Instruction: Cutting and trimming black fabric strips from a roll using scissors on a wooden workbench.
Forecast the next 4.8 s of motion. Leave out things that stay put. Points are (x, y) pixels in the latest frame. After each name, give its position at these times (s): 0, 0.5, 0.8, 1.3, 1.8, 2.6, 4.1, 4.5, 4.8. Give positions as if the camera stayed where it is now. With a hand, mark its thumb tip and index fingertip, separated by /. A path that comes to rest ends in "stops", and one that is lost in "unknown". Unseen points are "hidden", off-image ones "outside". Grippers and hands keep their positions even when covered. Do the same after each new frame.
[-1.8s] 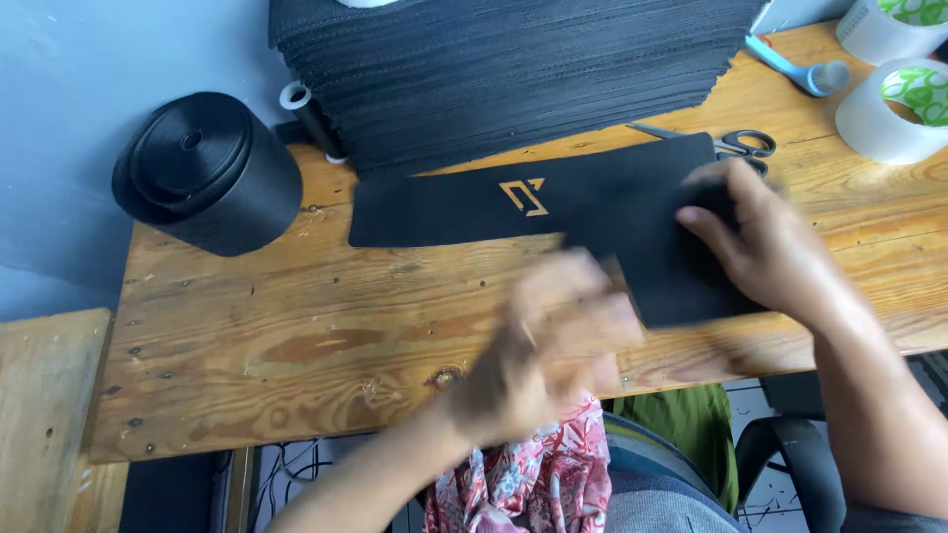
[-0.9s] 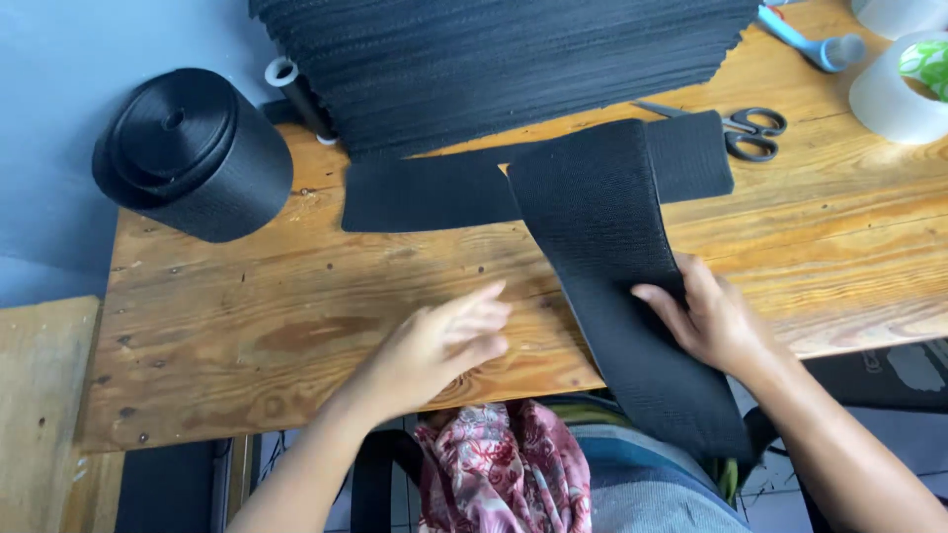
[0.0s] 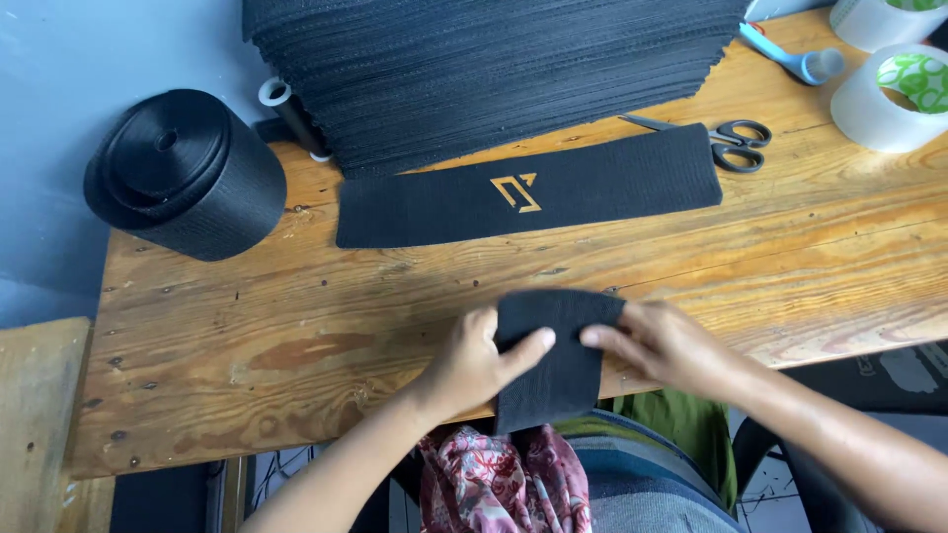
plain black fabric strip: (551, 352) (540, 310) (540, 315) (530, 310) (526, 295) (511, 291) (507, 298) stops
black-handled scissors: (709, 141) (709, 141) (709, 141) (709, 141) (716, 136) hidden (562, 226) (563, 245) (562, 247)
left hand: (557, 331)/(533, 335) (506, 230)/(509, 235) (516, 239)/(519, 243) (514, 229)/(510, 232) (500, 225)/(506, 223) (484, 221)/(488, 220) (475, 228)/(477, 212) stops
right hand: (583, 343)/(571, 328) (550, 227)/(550, 227) (551, 229)/(554, 231) (566, 197)/(558, 187) (733, 152)/(734, 131) unknown

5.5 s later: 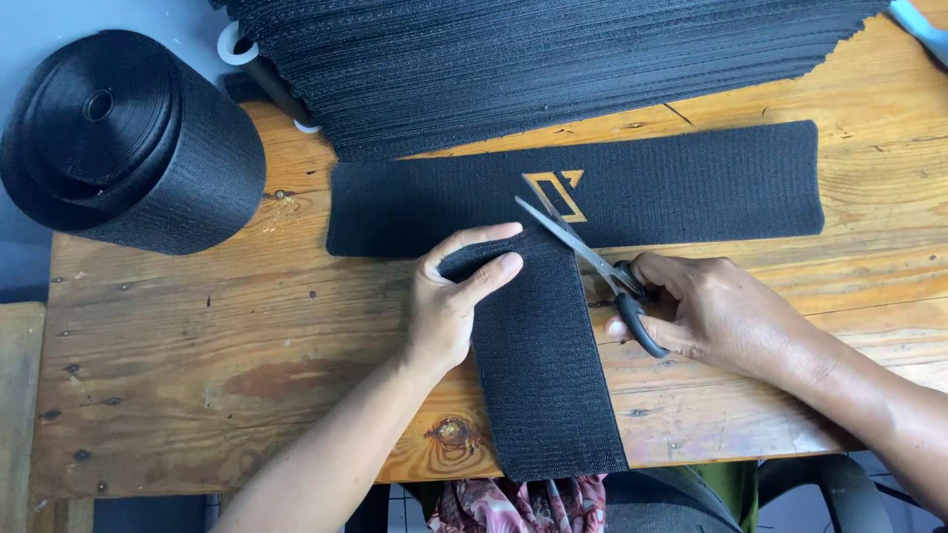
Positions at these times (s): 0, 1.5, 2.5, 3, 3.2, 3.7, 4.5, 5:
right hand: (611, 331)/(649, 315) (612, 330)/(647, 298) (614, 324)/(646, 294) (615, 321)/(643, 292) (616, 322)/(641, 289) (618, 321)/(642, 289) (622, 317)/(652, 288) (620, 318)/(651, 288)

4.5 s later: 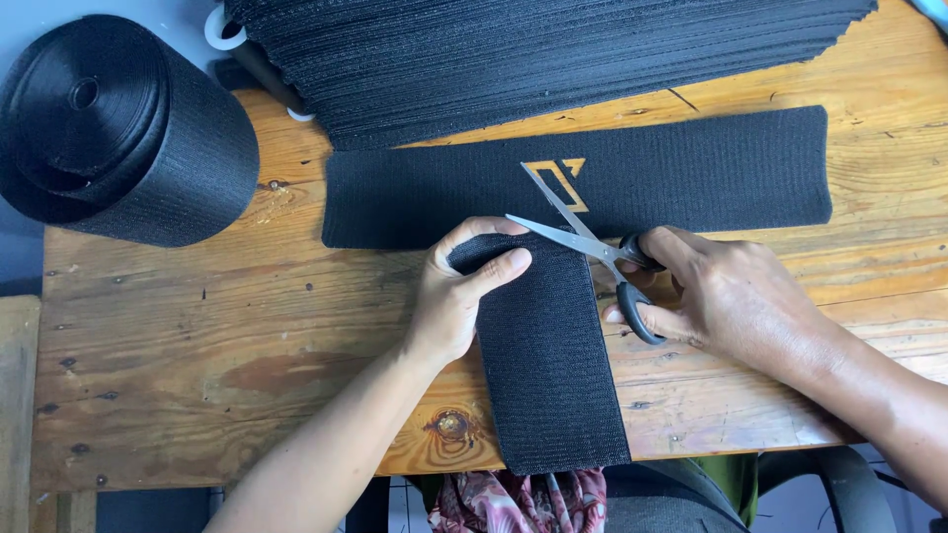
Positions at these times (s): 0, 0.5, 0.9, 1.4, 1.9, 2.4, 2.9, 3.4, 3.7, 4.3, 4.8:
plain black fabric strip: (548, 354) (549, 354) (550, 354) (550, 354) (550, 353) (552, 351) (553, 347) (563, 350) (581, 344) (497, 289) (452, 226)
black-handled scissors: (609, 255) (608, 256) (608, 256) (609, 255) (610, 254) (623, 250) (663, 207) (612, 193) (635, 190) (655, 177) (642, 204)
left hand: (524, 258)/(521, 237) (526, 258)/(521, 238) (526, 258)/(523, 238) (526, 258)/(523, 238) (526, 257)/(523, 237) (528, 256)/(525, 235) (531, 256)/(533, 226) (510, 249)/(520, 180) (494, 258)/(530, 181) (398, 143)/(377, 115) (204, 62)/(234, 84)
right hand: (625, 308)/(657, 278) (624, 309)/(656, 279) (624, 308)/(661, 282) (627, 306)/(662, 279) (626, 307)/(667, 282) (636, 293)/(677, 285) (645, 261)/(655, 257) (586, 242)/(594, 212) (588, 231)/(605, 199) (592, 237)/(607, 203) (599, 269)/(604, 222)

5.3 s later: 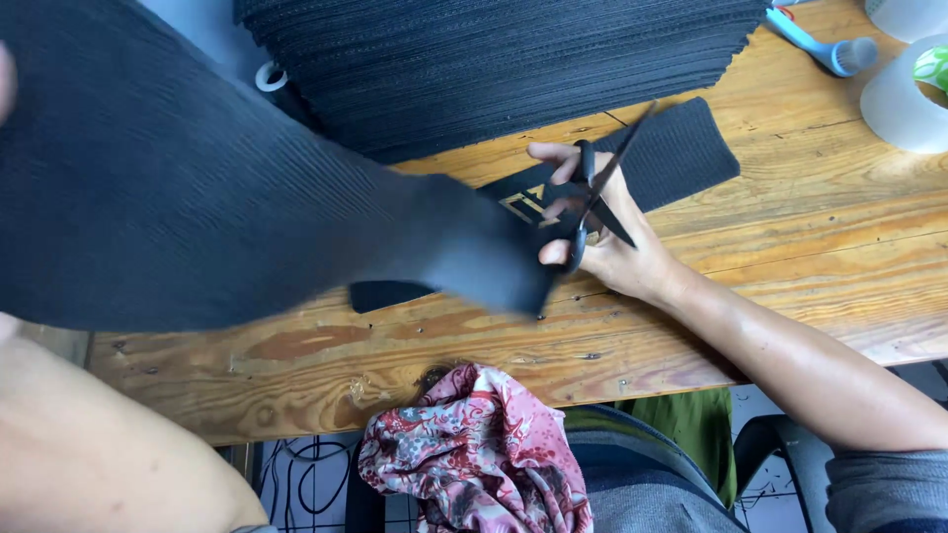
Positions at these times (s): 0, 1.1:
black-handled scissors: (592, 195) (714, 376)
right hand: (538, 257)/(560, 186) (674, 427)/(700, 440)

